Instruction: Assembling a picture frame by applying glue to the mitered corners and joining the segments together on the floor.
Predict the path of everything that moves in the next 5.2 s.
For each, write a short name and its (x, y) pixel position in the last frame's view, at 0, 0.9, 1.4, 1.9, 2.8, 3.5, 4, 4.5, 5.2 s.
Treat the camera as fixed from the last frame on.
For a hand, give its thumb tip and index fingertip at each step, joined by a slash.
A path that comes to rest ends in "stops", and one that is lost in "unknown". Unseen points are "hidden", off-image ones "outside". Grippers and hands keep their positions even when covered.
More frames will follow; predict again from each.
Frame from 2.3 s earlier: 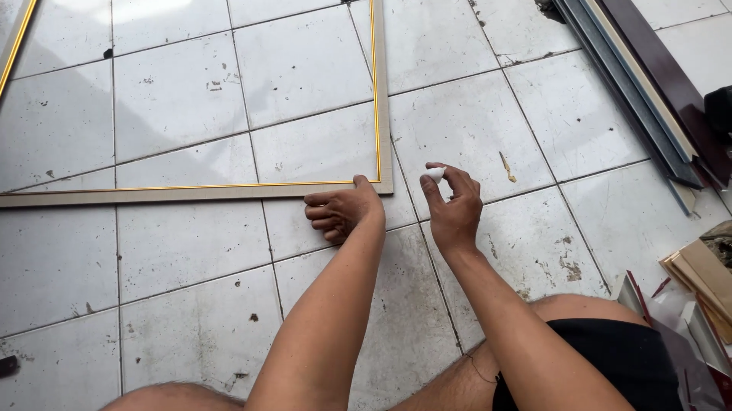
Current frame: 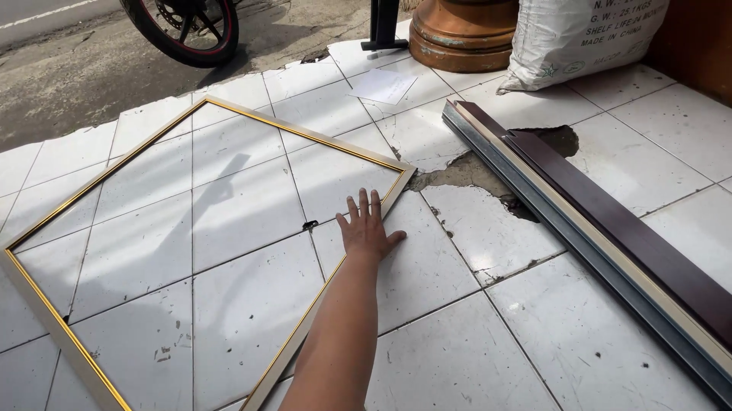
beige picture frame with gold trim: (206, 234) (157, 277) (101, 393) outside outside outside outside outside outside
left hand: (405, 234)/(375, 195) (395, 228)/(384, 206) (399, 386)/(394, 336) outside outside outside outside outside outside

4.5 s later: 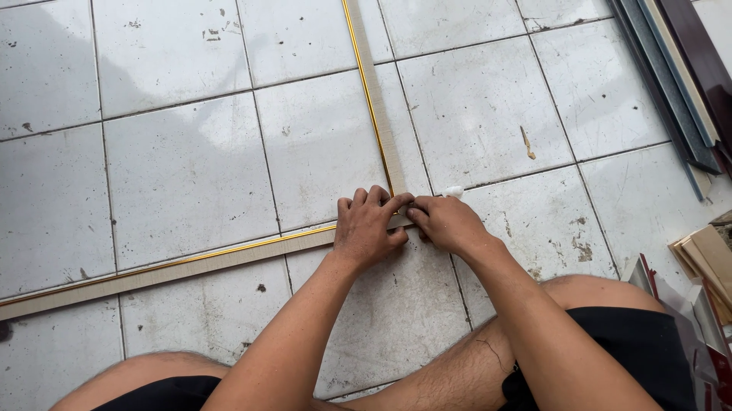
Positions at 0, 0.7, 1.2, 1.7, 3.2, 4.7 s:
small white glue bottle: (453, 193) (453, 193) (453, 193) (459, 188) (442, 224) (453, 214)
right hand: (409, 209)/(416, 221) (412, 212)/(419, 225) (480, 207)/(487, 207) (452, 193)/(452, 179) (444, 233)/(442, 220) (453, 222)/(449, 205)

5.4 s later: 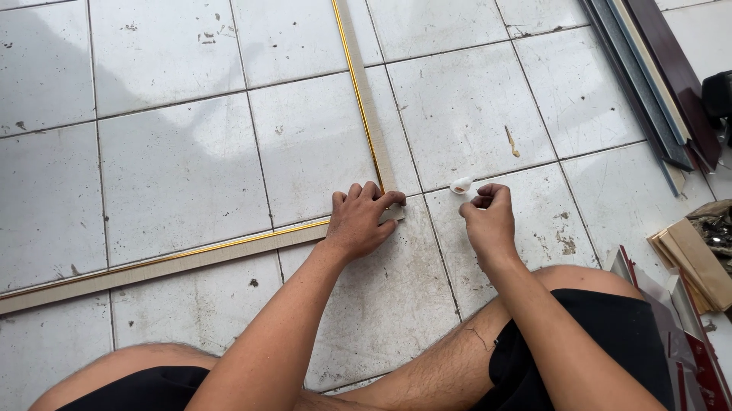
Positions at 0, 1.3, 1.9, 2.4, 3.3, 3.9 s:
left hand: (393, 219)/(402, 199) (396, 221)/(401, 202) (396, 221)/(402, 201) (396, 221)/(401, 202) (403, 218)/(402, 215) (378, 226)/(352, 213)
right hand: (460, 210)/(474, 192) (404, 207)/(419, 218) (405, 208)/(420, 216) (413, 202)/(427, 234) (420, 204)/(430, 226) (426, 203)/(428, 219)

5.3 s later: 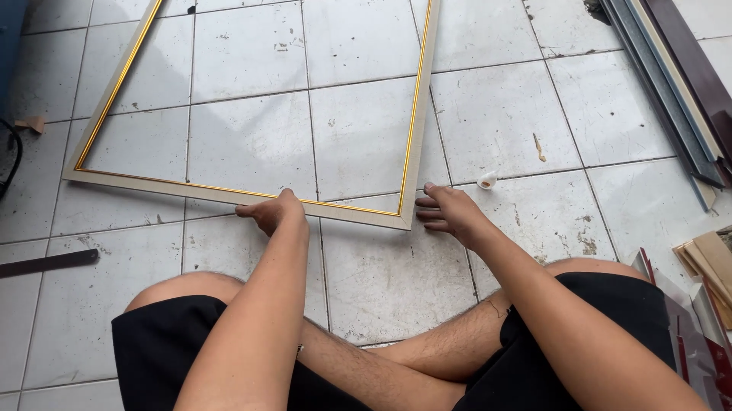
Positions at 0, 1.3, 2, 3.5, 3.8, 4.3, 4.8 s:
beige picture frame with gold trim: (269, 74) (299, 53) (297, 45) (273, 35) (283, 53) (293, 72) (297, 80)
left hand: (292, 199)/(246, 208) (323, 195)/(276, 172) (322, 179)/(275, 147) (318, 174)/(280, 145) (321, 190)/(284, 167) (325, 204)/(291, 186) (341, 209)/(306, 208)
right hand: (425, 186)/(426, 192) (414, 176)/(414, 174) (414, 167)/(414, 164) (415, 160)/(415, 156) (407, 168)/(408, 164) (401, 178)/(402, 176) (415, 180)/(427, 195)

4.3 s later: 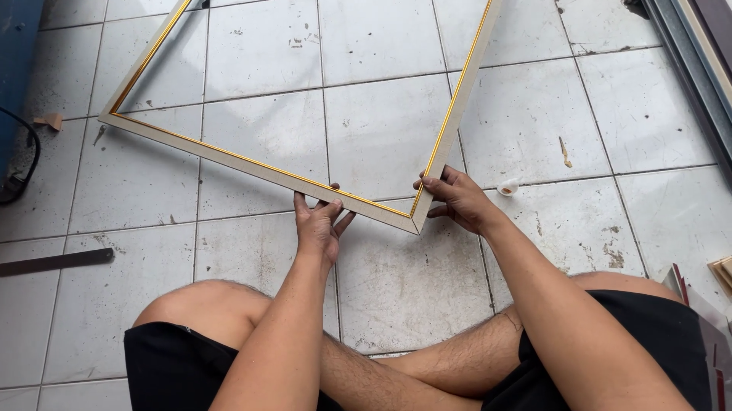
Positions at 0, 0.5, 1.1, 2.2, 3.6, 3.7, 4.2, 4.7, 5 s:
beige picture frame with gold trim: (309, 69) (314, 77) (307, 78) (308, 84) (304, 87) (303, 88) (299, 86) stops
left hand: (340, 206)/(306, 186) (357, 210)/(321, 209) (417, 241)/(419, 221) (419, 239)/(415, 222) (418, 242)/(415, 223) (418, 242)/(415, 223) (418, 241)/(434, 207) (421, 238)/(440, 211) (422, 241)/(440, 216)
right hand: (420, 180)/(420, 178) (434, 182)/(446, 198) (443, 200)/(446, 211) (442, 193)/(449, 208) (439, 196)/(446, 209) (439, 196)/(445, 210) (432, 222)/(438, 231) (437, 223)/(439, 242) (436, 223)/(438, 243)

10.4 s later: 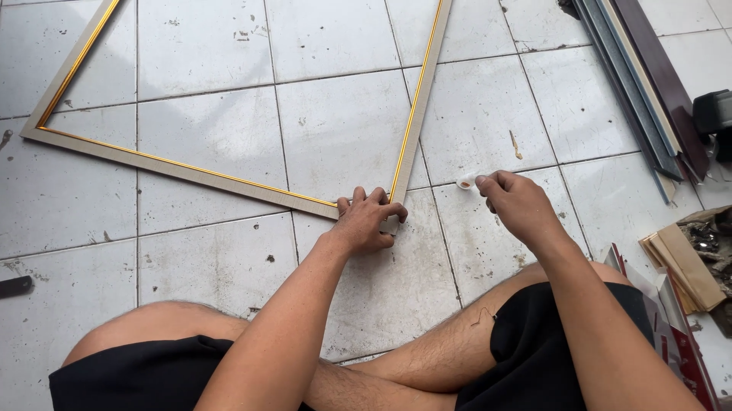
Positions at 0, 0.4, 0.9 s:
beige picture frame with gold trim: (252, 80) (264, 69) (258, 80)
right hand: (487, 184)/(481, 200) (479, 203)/(503, 175) (406, 222)/(404, 242)

